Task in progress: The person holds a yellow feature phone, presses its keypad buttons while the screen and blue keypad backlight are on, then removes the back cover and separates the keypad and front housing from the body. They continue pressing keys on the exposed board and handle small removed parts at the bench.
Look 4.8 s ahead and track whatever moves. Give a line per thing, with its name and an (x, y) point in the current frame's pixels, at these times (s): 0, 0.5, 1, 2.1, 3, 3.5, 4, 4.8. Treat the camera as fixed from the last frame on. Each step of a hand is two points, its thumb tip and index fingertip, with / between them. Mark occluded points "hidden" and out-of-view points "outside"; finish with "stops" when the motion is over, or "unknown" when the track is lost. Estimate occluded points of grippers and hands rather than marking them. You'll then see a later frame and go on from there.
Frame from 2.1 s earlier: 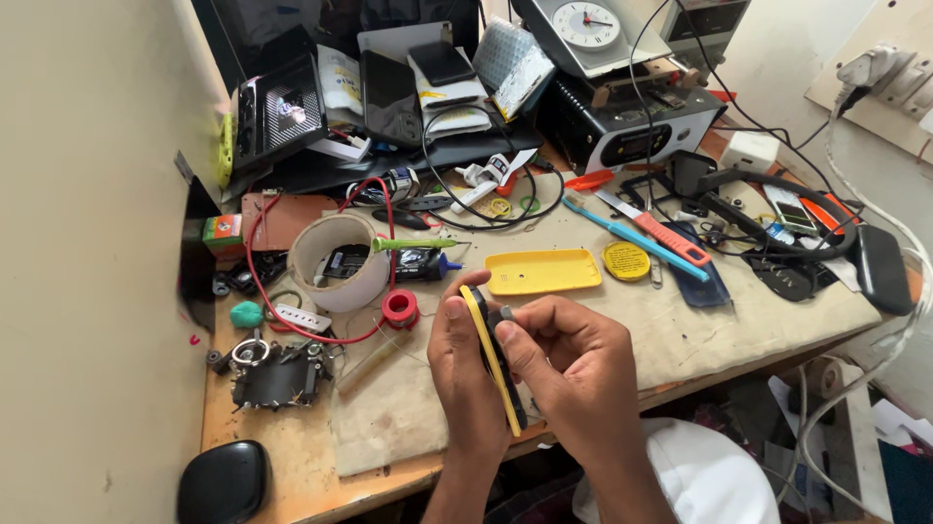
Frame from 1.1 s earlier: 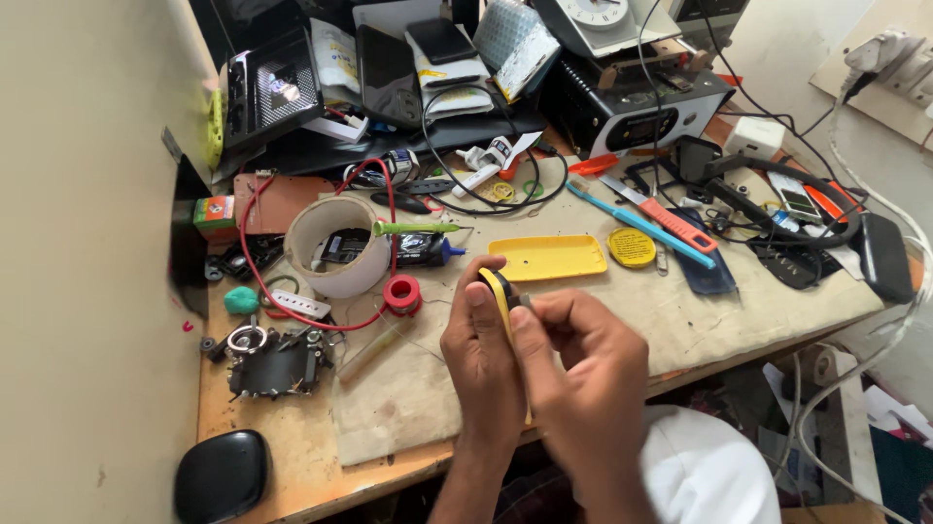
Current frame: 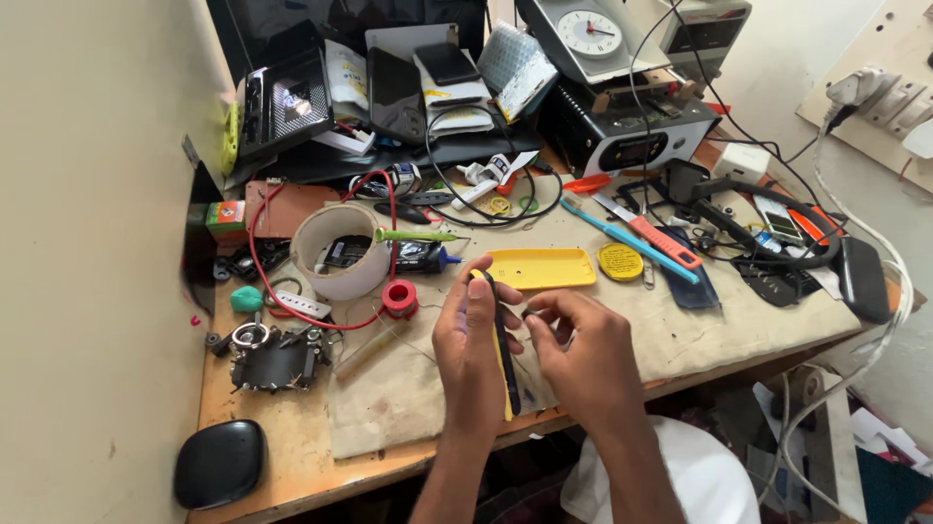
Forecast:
black phone body with screen and exposed key board: (504, 349) (499, 316) (524, 317) (569, 289) (561, 295) (538, 305) (535, 307) (530, 306)
yellow phone front housing with keypad: (496, 346) (490, 327) (512, 331) (497, 290) (493, 332) stops
left hand: (474, 284)/(493, 257) (467, 267)/(492, 242) (509, 249)/(520, 236) (480, 209)/(509, 233) (516, 251)/(522, 243) (545, 336)/(527, 276) (539, 338)/(518, 276) (535, 336)/(521, 281)
right hand: (529, 319)/(535, 300) (513, 368)/(507, 304) (534, 360)/(528, 287) (608, 304)/(568, 276) (595, 342)/(558, 277) (571, 362)/(546, 287) (557, 356)/(543, 287) (550, 355)/(537, 287)

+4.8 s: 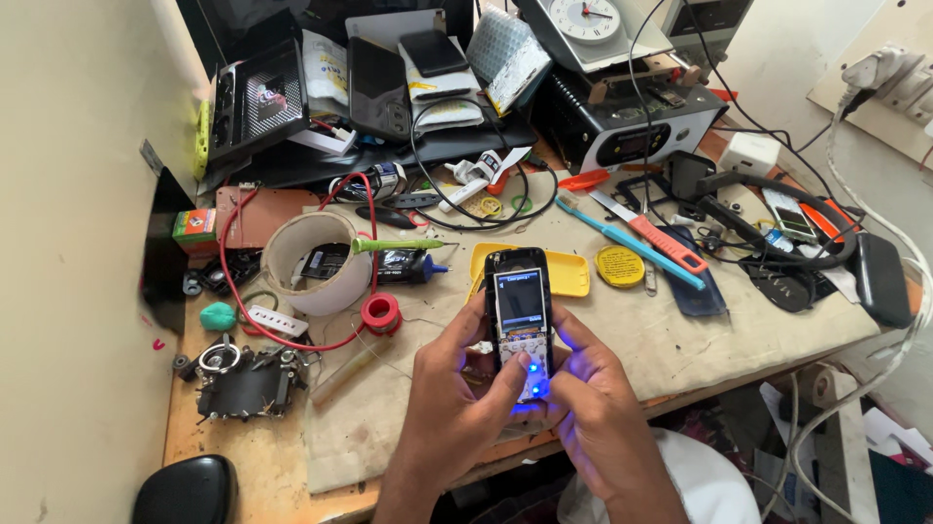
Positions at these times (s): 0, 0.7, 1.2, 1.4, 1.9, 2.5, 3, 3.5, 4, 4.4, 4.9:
black phone body with screen and exposed key board: (520, 323) (489, 335) (476, 337) (479, 336) (487, 336) (475, 357) (348, 428) (332, 369) (391, 397) (396, 394) (370, 389)
yellow phone front housing with keypad: (480, 344) (480, 344) (480, 344) (480, 344) (480, 344) (480, 344) (480, 344) (480, 344) (499, 333) (499, 335) (481, 322)
left hand: (525, 359)/(510, 297) (517, 370)/(502, 299) (507, 369)/(496, 302) (511, 365)/(499, 299) (509, 366)/(494, 288) (458, 368)/(415, 284) (380, 439)/(330, 352) (384, 421)/(306, 356) (417, 465)/(350, 408) (428, 466)/(356, 405) (418, 449)/(358, 372)
right hand: (543, 377)/(528, 300) (525, 405)/(515, 309) (513, 402)/(507, 310) (517, 399)/(508, 308) (532, 402)/(521, 313) (545, 419)/(509, 329) (527, 378)/(521, 350) (514, 388)/(502, 358) (522, 400)/(507, 368) (528, 403)/(505, 374) (505, 389)/(491, 357)

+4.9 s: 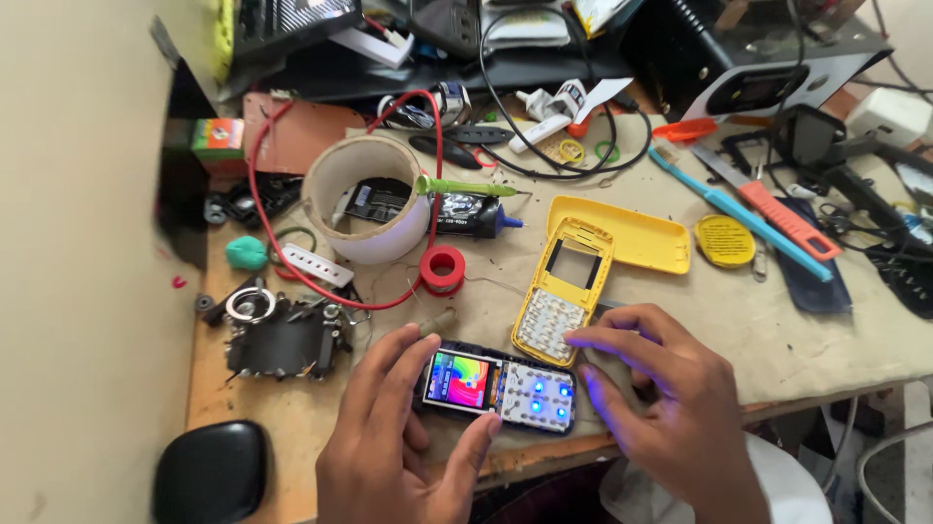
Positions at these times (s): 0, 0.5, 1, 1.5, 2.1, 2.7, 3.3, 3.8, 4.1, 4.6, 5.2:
black phone body with screen and exposed key board: (496, 387) (507, 465) stops
yellow phone front housing with keypad: (563, 291) (567, 294) (567, 275) (574, 270) (575, 260) (495, 314) (487, 356) (537, 415) (561, 435) (543, 416) (508, 387)
left hand: (490, 426)/(428, 336) (482, 431)/(426, 341) (498, 435)/(412, 329) (522, 426)/(381, 316) (478, 402)/(427, 340) (541, 384)/(527, 320) (542, 444)/(510, 363) (579, 491)/(563, 426) (589, 495)/(575, 437) (594, 502)/(576, 429) (577, 482)/(535, 387)
right hand: (589, 371)/(578, 334) (589, 375)/(583, 338) (589, 373)/(594, 308) (603, 337)/(611, 295) (607, 333)/(609, 314) (585, 421)/(589, 357) (587, 458)/(573, 416) (603, 482)/(599, 451) (613, 485)/(598, 444) (613, 478)/(614, 454) (611, 472)/(590, 437)

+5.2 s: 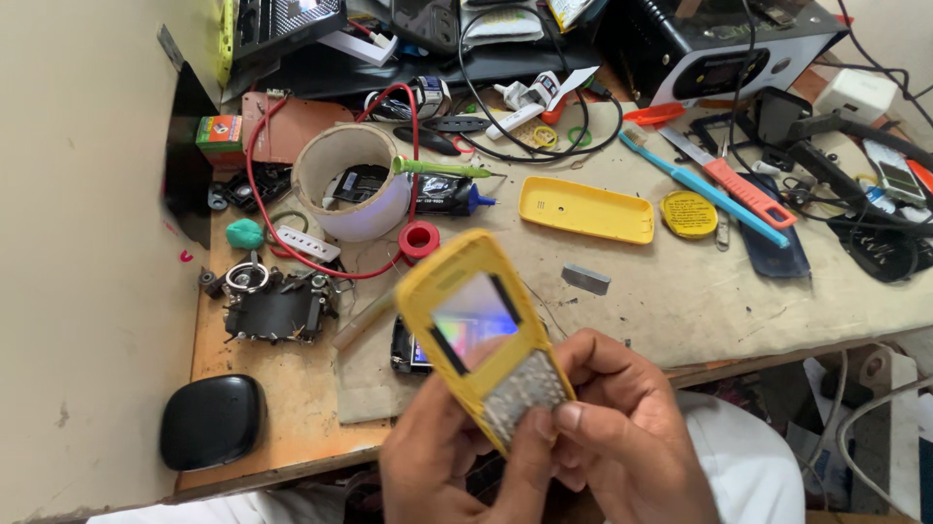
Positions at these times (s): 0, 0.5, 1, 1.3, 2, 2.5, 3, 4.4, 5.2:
yellow phone front housing with keypad: (484, 339) (469, 318) (433, 310) (444, 312) (515, 473) (515, 478) (456, 486) (500, 438) (351, 441)
left hand: (542, 413)/(505, 334) (517, 394)/(427, 300) (459, 385)/(461, 336) (458, 385)/(469, 343) (519, 501)/(522, 463) (530, 493)/(524, 466) (455, 510)/(453, 497) (475, 486)/(491, 465) (431, 423)/(430, 406)
right hand: (577, 412)/(561, 384) (560, 408)/(548, 374) (492, 427)/(516, 392) (574, 384)/(545, 347) (558, 467)/(583, 445) (573, 475)/(604, 448) (517, 503)/(511, 489) (539, 436)/(539, 424) (722, 237)/(737, 222)

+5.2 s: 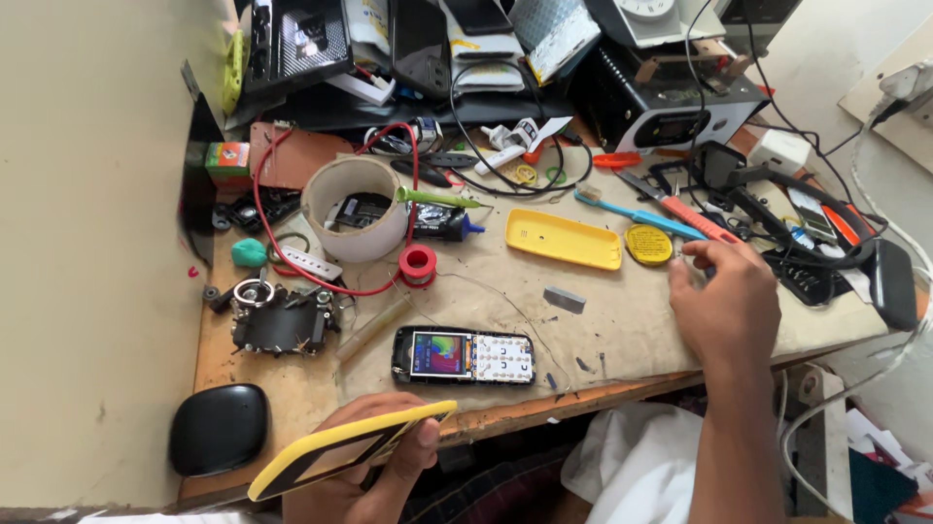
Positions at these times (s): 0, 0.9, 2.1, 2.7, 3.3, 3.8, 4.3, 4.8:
yellow phone front housing with keypad: (351, 448) (425, 474) (414, 447) (418, 452) stops
left hand: (428, 430)/(426, 415) (477, 466)/(469, 437) (470, 455)/(454, 401) (472, 457)/(455, 415) (471, 462)/(460, 431) stops
right hand: (678, 265)/(690, 253) (537, 359)/(527, 343) (541, 355)/(526, 341) (521, 364)/(508, 343) (547, 351)/(533, 334) (542, 354)/(531, 335) (541, 354)/(529, 337) (525, 358)/(507, 340)

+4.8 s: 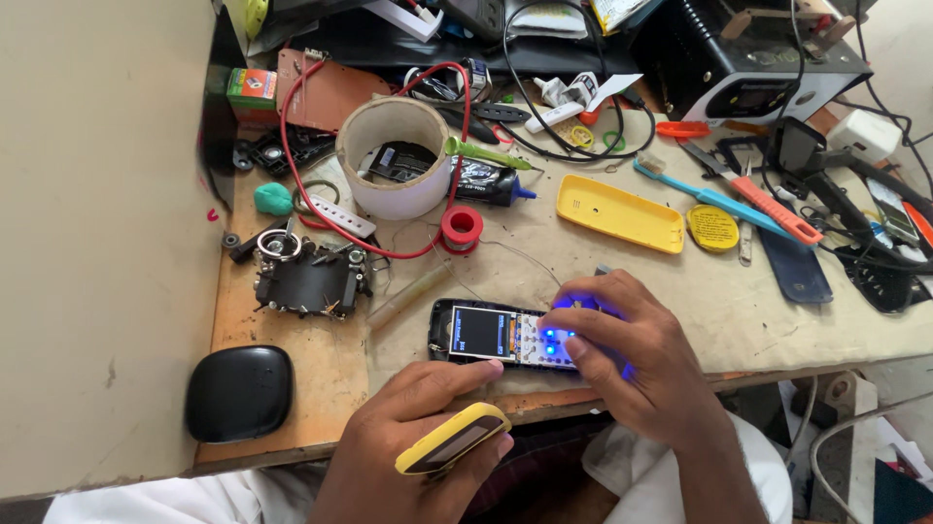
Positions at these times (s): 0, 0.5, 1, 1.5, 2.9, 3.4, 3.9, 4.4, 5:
right hand: (571, 344)/(551, 323) (564, 335)/(550, 321) (564, 331)/(550, 325) (565, 333)/(554, 320) (570, 347)/(552, 320) (567, 349)/(548, 320) (571, 344)/(552, 320) (577, 378)/(557, 356) (568, 378)/(553, 362)

